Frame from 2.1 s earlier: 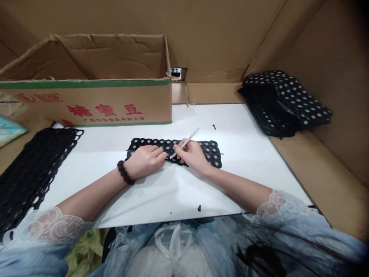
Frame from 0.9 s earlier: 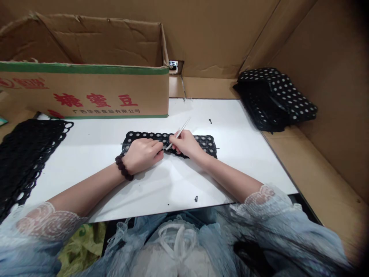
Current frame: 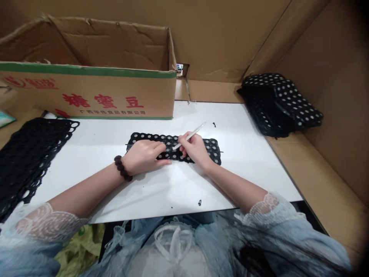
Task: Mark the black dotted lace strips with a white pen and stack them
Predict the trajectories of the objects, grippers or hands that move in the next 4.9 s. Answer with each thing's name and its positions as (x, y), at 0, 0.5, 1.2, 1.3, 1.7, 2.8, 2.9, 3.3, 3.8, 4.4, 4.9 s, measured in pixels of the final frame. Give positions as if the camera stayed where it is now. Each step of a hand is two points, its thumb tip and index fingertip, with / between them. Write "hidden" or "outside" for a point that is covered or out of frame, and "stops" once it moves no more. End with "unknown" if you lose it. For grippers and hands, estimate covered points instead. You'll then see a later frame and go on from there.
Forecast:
white pen-like tool: (189, 136) (192, 135) (201, 131) (199, 132) (198, 136) (200, 138) (200, 137) (201, 137) (194, 143) (200, 136) (198, 141)
left hand: (169, 159)/(163, 153) (189, 167)/(194, 160) (167, 136)/(170, 136) (166, 137)/(170, 136) (167, 131)/(172, 132) (169, 134)/(174, 137) (169, 134)/(172, 138) (172, 134)/(168, 140) (174, 140)/(169, 146) (176, 136)/(170, 143) (175, 144)/(171, 144)
right hand: (179, 137)/(180, 143) (183, 134)/(184, 142) (193, 130)/(192, 128) (192, 132)/(191, 132) (187, 135)/(190, 137) (189, 136)/(192, 146) (190, 135)/(194, 146) (191, 137)/(193, 147) (184, 140)/(187, 150) (190, 138)/(192, 149) (186, 141)/(188, 151)

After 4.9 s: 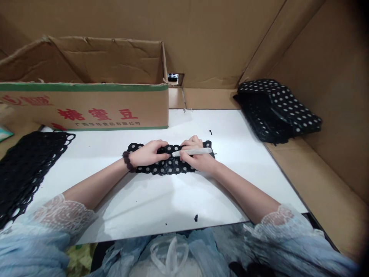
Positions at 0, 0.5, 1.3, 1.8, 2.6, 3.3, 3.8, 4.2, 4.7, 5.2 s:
white pen-like tool: (193, 152) (184, 156) (192, 158) (187, 158) (191, 149) (188, 150) (184, 149) (188, 148) (186, 147) (183, 146)
left hand: (170, 155)/(166, 154) (169, 155)/(163, 157) (169, 165)/(163, 164) (170, 166)/(167, 164) (168, 174)/(162, 160) (167, 166)/(160, 168) stops
right hand: (181, 152)/(183, 162) (178, 150)/(180, 157) (182, 158)/(188, 165) (178, 157)/(184, 163) (183, 152)/(183, 153) (181, 154)/(185, 153) (179, 156)/(183, 153) (180, 153)/(184, 152) (179, 152)/(184, 153) (178, 154)/(182, 150)

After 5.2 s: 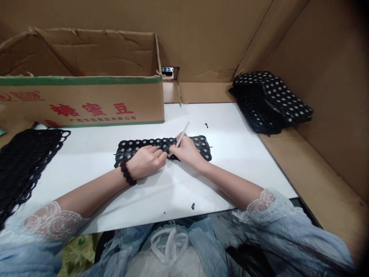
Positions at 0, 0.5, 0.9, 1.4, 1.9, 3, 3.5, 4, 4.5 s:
white pen-like tool: (180, 139) (181, 139) (195, 129) (192, 145) (191, 149) (194, 142) (187, 147) (196, 142) (192, 149)
left hand: (166, 157)/(159, 161) (164, 154)/(158, 159) (167, 136)/(159, 141) (170, 141)/(170, 139) (171, 141)/(168, 146) (171, 141)/(166, 148) (172, 141)/(166, 148) (175, 148)/(169, 146) (173, 147)/(167, 148)
right hand: (175, 147)/(178, 143) (174, 148)/(177, 145) (187, 131)/(189, 132) (180, 143)/(180, 142) (180, 143)/(181, 146) (182, 139)/(184, 148) (178, 137)/(180, 141) (182, 142)/(187, 153) (178, 145)/(182, 151)

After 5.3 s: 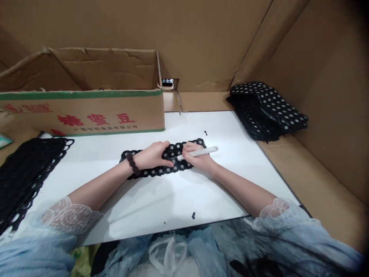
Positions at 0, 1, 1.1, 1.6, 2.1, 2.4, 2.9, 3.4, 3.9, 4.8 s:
white pen-like tool: (198, 153) (189, 161) (189, 160) (193, 149) (190, 149) (189, 147) (186, 145) (187, 145) (185, 143) (199, 137)
left hand: (175, 165)/(169, 153) (173, 162)/(169, 162) (172, 161)/(170, 161) (172, 166)/(171, 148) (169, 163)/(164, 165) (168, 162)/(163, 166) (169, 162)/(163, 166) (168, 162)/(163, 166) (168, 160)/(164, 165) (169, 146)/(164, 152)
right hand: (183, 153)/(188, 162) (178, 154)/(181, 161) (178, 153)/(181, 161) (181, 148)/(184, 148) (180, 152)/(184, 155) (178, 152)/(183, 154) (177, 150)/(181, 153) (179, 149)/(181, 153) (176, 151)/(180, 155) (187, 137)/(189, 139)

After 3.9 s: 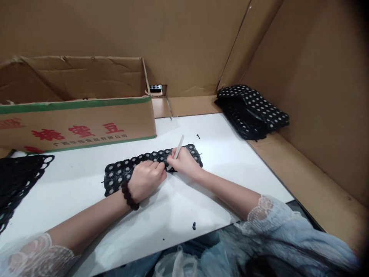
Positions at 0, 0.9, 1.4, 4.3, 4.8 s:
white pen-like tool: (179, 148) (192, 141) (185, 147) (189, 151) (186, 151)
black dotted lace strip: (153, 165) (156, 166) (154, 169) (148, 172) (145, 170)
left hand: (163, 168)/(159, 174) (162, 154)/(158, 160) (166, 151)/(166, 152) unknown
right hand: (170, 158)/(175, 162) (180, 142)/(182, 144) (176, 149)/(180, 151) (176, 149)/(180, 157) (177, 150)/(181, 157)

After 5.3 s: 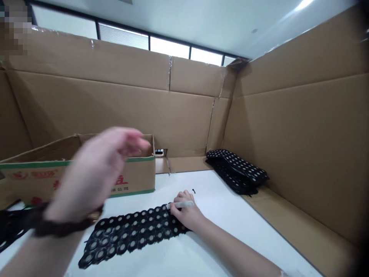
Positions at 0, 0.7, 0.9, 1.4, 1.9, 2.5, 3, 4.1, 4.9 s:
white pen-like tool: (181, 205) (182, 201) (180, 198) (181, 197) (179, 198) (177, 198) (178, 205) (182, 203) (180, 208)
black dotted lace strip: (138, 230) (143, 229) (144, 229) (146, 229) (144, 228) (144, 230) stops
left hand: (129, 144)/(143, 144) (159, 213)/(164, 212) (159, 216)/(163, 215) (158, 211)/(166, 209) (156, 213)/(167, 208) (163, 217)/(165, 212) (159, 217)/(160, 210) (157, 213)/(161, 216) (157, 212)/(160, 217)
right hand: (173, 204)/(176, 213) (174, 203)/(175, 204) (176, 202)/(176, 200) (177, 201)/(179, 198) (175, 202)/(177, 199) (173, 204)/(174, 203) (172, 210)/(173, 208) (172, 203)/(175, 214) (168, 208)/(172, 218)

